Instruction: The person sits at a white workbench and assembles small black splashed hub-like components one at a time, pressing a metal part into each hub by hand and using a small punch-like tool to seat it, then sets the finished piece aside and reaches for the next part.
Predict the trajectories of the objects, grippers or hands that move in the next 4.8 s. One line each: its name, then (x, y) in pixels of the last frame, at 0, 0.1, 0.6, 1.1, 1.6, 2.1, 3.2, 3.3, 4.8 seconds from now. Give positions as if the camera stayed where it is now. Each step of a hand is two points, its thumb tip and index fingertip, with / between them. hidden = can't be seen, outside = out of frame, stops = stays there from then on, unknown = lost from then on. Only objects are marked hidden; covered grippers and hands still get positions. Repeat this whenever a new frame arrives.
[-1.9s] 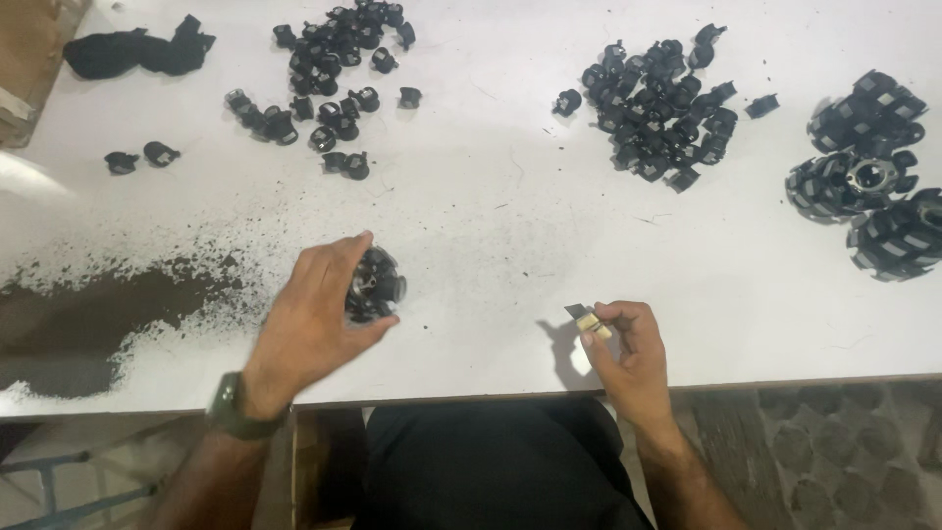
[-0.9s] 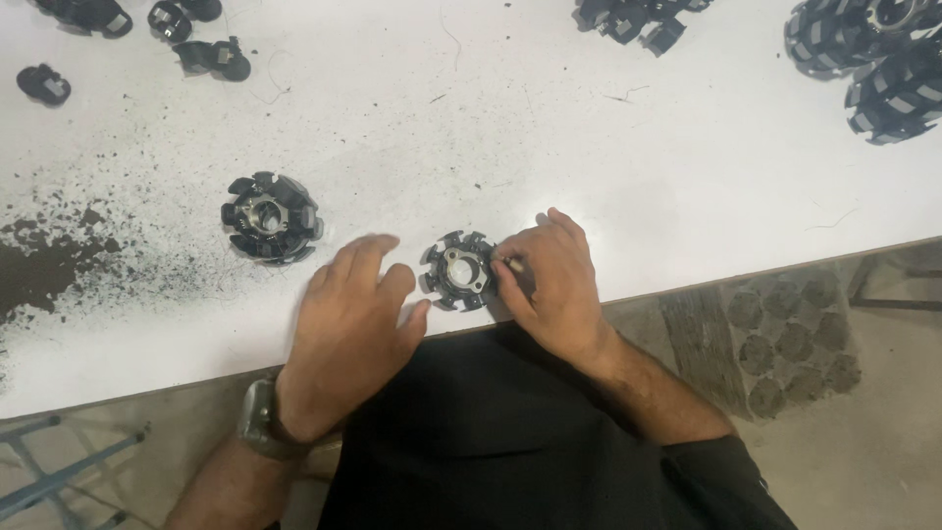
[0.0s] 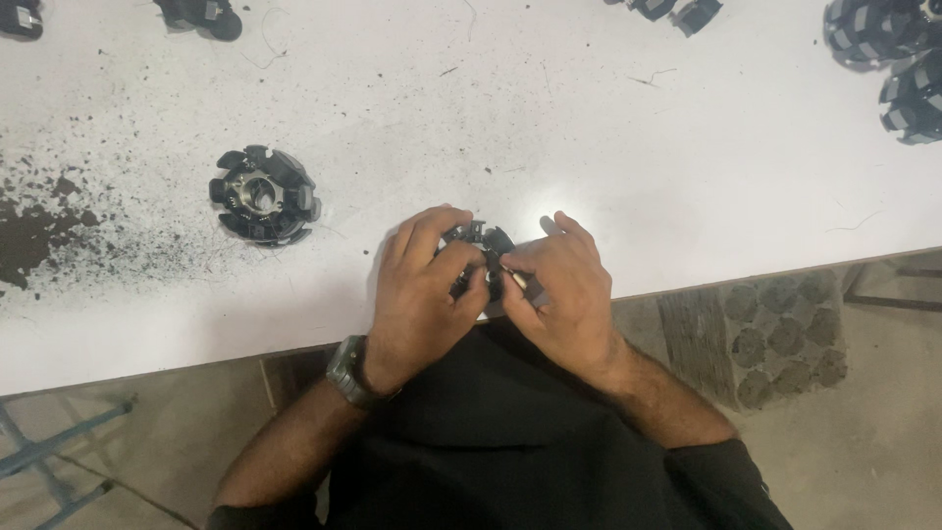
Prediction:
black stator hub with metal centre: (474, 259) (475, 260) (475, 261) (472, 263) (471, 263) (470, 266) (475, 270) (476, 270) (589, 191)
black stator hub with metal centre: (261, 194) (261, 194) (261, 194) (261, 194) (261, 194) (261, 194) (261, 194) (261, 194) (461, 258)
left hand: (478, 270)/(473, 259) (483, 270)/(476, 260) (475, 265)/(468, 256) (463, 264)/(449, 250) (467, 254)/(460, 237) (459, 263)/(463, 246) (466, 273)/(459, 261) (470, 272)/(463, 257) (481, 283)/(453, 251)
right hand: (505, 275)/(510, 262) (506, 275)/(510, 262) (504, 277)/(508, 264) (510, 274)/(513, 263) (508, 263)/(513, 251) (503, 266)/(508, 252) (496, 275)/(499, 262) (497, 275)/(500, 263) (502, 258)/(505, 243)

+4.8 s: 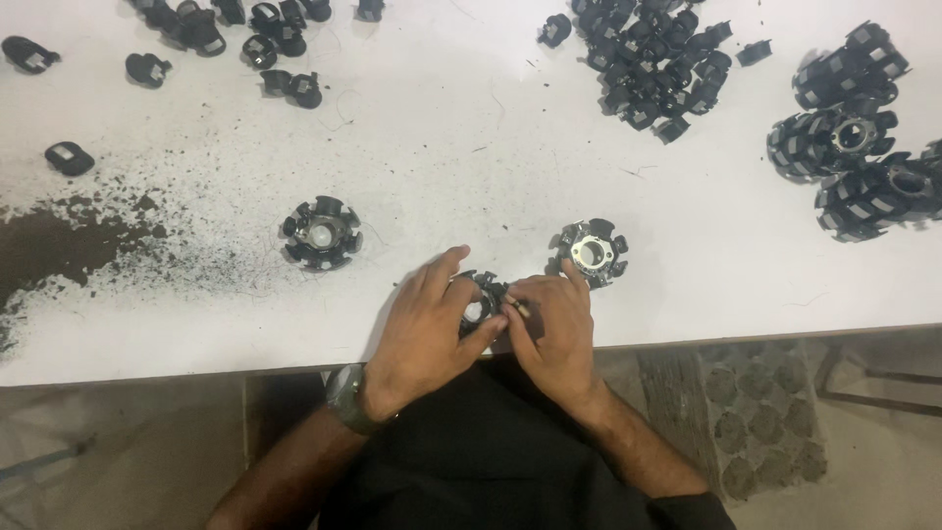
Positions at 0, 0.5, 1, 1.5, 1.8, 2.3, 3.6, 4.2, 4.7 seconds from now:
left hand: (493, 326)/(470, 296) (469, 324)/(468, 300) (476, 311)/(475, 298) (485, 310)/(479, 305) (477, 310)/(470, 307) (480, 315)/(476, 303) (481, 307)/(478, 298) (481, 301)/(475, 295) (477, 310)/(466, 290)

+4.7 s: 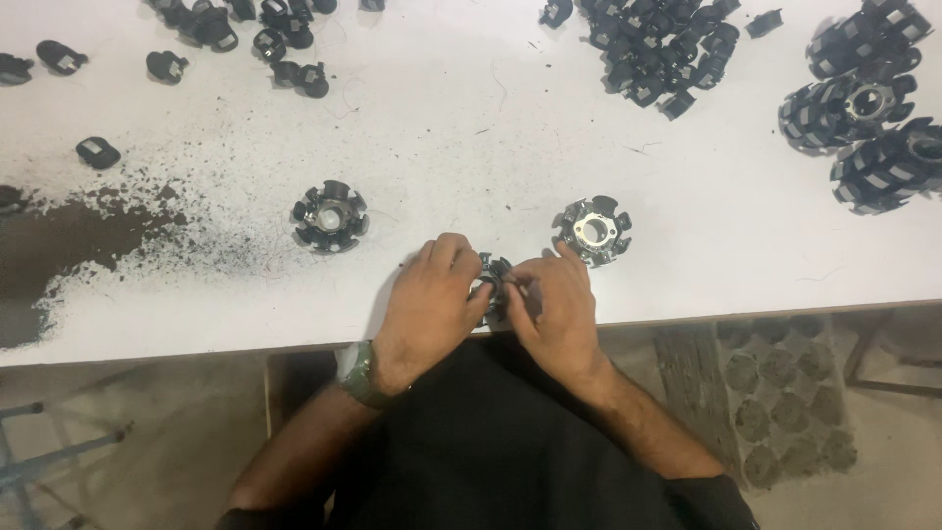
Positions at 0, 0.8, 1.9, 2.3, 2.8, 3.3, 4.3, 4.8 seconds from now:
small blade with yellowish taped handle: (520, 290) (520, 291) (519, 314) (520, 315) (532, 305) (604, 230) (506, 302) (505, 304)
black stator hub with metal centre: (593, 231) (593, 231) (593, 231) (593, 231) (593, 231) (637, 186) stops
black stator hub with metal centre: (483, 290) (490, 296) (496, 295) (495, 297) (504, 291) (582, 228) stops
black stator hub with metal centre: (330, 216) (330, 216) (330, 216) (330, 216) (330, 216) (446, 272) (467, 289) (467, 289)
left hand: (482, 290)/(471, 270) (472, 294)/(475, 280) (480, 292)/(477, 276) (473, 300)/(474, 284) (454, 283)/(445, 261) (456, 311)/(438, 209) (471, 299)/(468, 286) (468, 298)/(464, 284)
right hand: (515, 286)/(517, 275) (509, 287)/(513, 273) (507, 308)/(510, 296) (506, 309)/(510, 296) (521, 298)/(522, 285) (596, 234)/(605, 221) (497, 302)/(496, 285) (496, 305)/(495, 289)

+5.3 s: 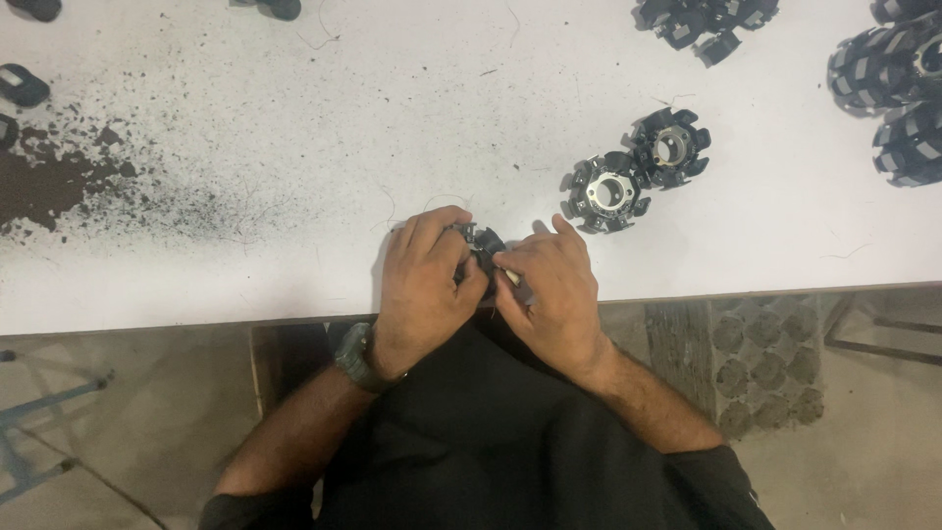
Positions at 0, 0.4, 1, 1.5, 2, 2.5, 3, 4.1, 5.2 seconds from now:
small blade with yellowish taped handle: (511, 275) (513, 279) (510, 279) (512, 280) (510, 285) (524, 275) (512, 272) (506, 281) (751, 245)
black stator hub with metal centre: (606, 191) (606, 191) (606, 191) (606, 191) (606, 191) (606, 191) (606, 191) (606, 191) (612, 211)
black stator hub with metal centre: (471, 262) (469, 262) (469, 267) (471, 267) (470, 267) (465, 269) (468, 269) (476, 271) (626, 195)
left hand: (469, 261)/(464, 255) (472, 261)/(465, 250) (468, 269)/(464, 265) (469, 263)/(464, 258) (467, 265)/(462, 261) (432, 248)/(421, 228) (449, 256)/(445, 237) (454, 266)/(454, 252) (611, 262)/(622, 175)
right hand: (500, 275)/(500, 258) (504, 274)/(503, 260) (499, 279)/(500, 263) (499, 278)/(502, 263) (497, 281)/(500, 268) (513, 273)/(518, 261) (500, 270)/(507, 257) (491, 280)/(495, 266) (739, 252)/(767, 246)

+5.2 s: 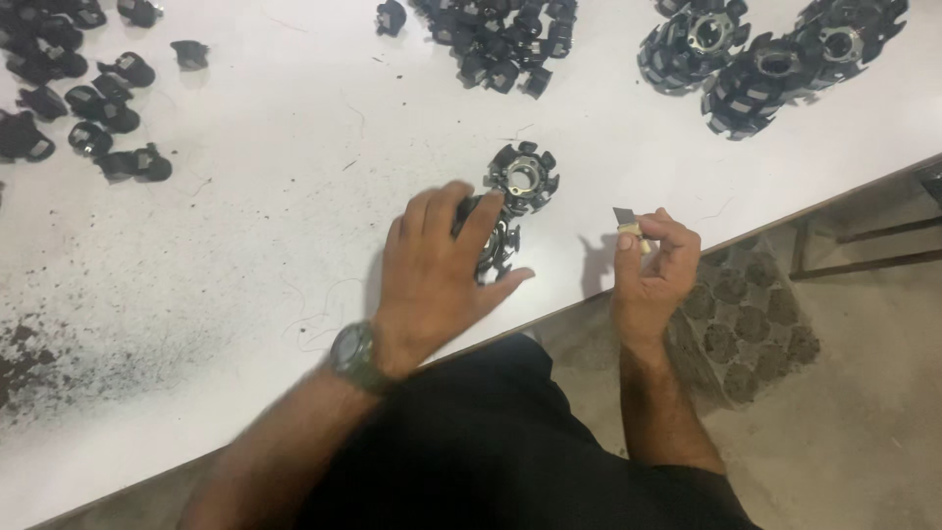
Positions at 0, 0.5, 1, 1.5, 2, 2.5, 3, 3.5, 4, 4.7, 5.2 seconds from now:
small blade with yellowish taped handle: (630, 228) (662, 236) (678, 192) (478, 230) (434, 250) (445, 270) (453, 273) (415, 287) (434, 292) hidden hidden
black stator hub with metal centre: (523, 177) (544, 140) hidden hidden hidden hidden hidden hidden hidden hidden hidden
black stator hub with metal centre: (489, 243) (543, 136) hidden hidden hidden hidden hidden hidden hidden hidden hidden
black stator hub with metal centre: (474, 233) (549, 127) (634, 50) stops
small black bobbin: hidden hidden hidden hidden hidden (272, 311) (339, 304) (406, 317) (405, 320) stops
small black bobbin: hidden hidden hidden hidden hidden (265, 257) (307, 257) stops
small black bobbin: hidden hidden hidden hidden hidden (277, 223) (332, 224) stops
small black bobbin: hidden hidden hidden hidden hidden (269, 197) (337, 192) stops
small black bobbin: hidden hidden hidden hidden hidden (296, 185) (364, 181) stops
small black bobbin: hidden hidden hidden hidden hidden (267, 166) (334, 156) stops
small black bobbin: hidden hidden hidden hidden hidden (289, 160) (361, 157) stops
small black bobbin: (118, 165) (118, 165) (118, 165) (118, 165) (118, 165) (307, 146) (383, 142) stops
small black bobbin: (150, 165) (150, 165) (150, 165) (150, 165) (150, 165) (335, 137) (406, 130) stops
left hand: (509, 286)/(482, 210) (571, 177)/(562, 99) (465, 310)/(453, 239) outside (27, 150)/(52, 152) (245, 118)/(243, 115) (355, 317)/(344, 297) (395, 344)/(374, 305) (401, 342)/(392, 334) (404, 348)/(399, 341) (399, 346)/(389, 341)
right hand: (624, 237)/(642, 225) (661, 244)/(683, 234) (669, 209)/(681, 207) (482, 240)/(489, 230) (434, 259)/(438, 249) (450, 282)/(453, 274) (461, 290)/(451, 283) (416, 336)/(413, 298) (425, 345)/(427, 313) (426, 350)/(423, 339) (429, 356)/(428, 349)

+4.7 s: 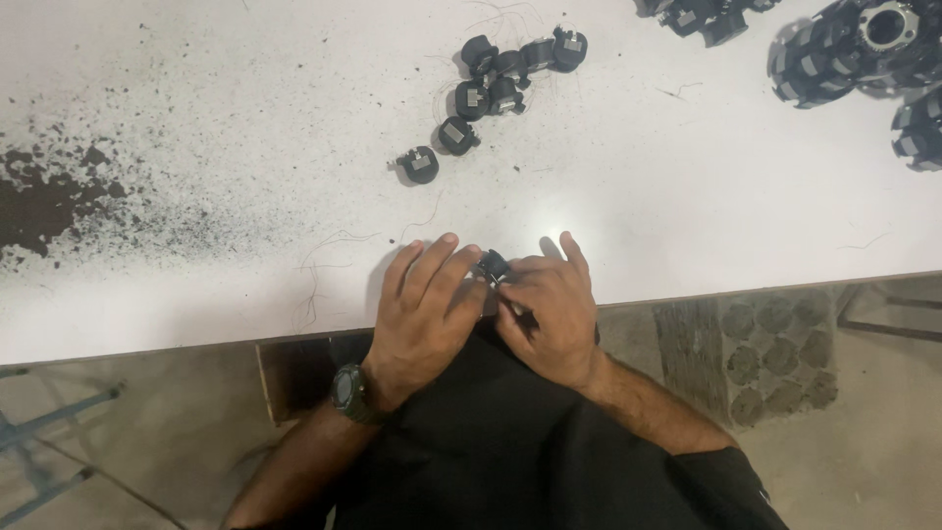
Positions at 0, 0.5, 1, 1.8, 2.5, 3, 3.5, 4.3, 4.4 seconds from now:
left hand: (481, 291)/(480, 282) (475, 287)/(470, 279) (473, 290)/(471, 277) (466, 267)/(464, 260) (463, 284)/(461, 281) (468, 276)/(467, 266) (484, 283)/(476, 277) (470, 277)/(466, 270) (469, 275)/(465, 273)
right hand: (500, 299)/(507, 288) (500, 305)/(507, 299) (498, 304)/(497, 302) (487, 294)/(494, 259) (489, 298)/(500, 263) (486, 305)/(495, 276) (487, 304)/(500, 272) (496, 295)/(504, 260) (499, 293)/(504, 258)

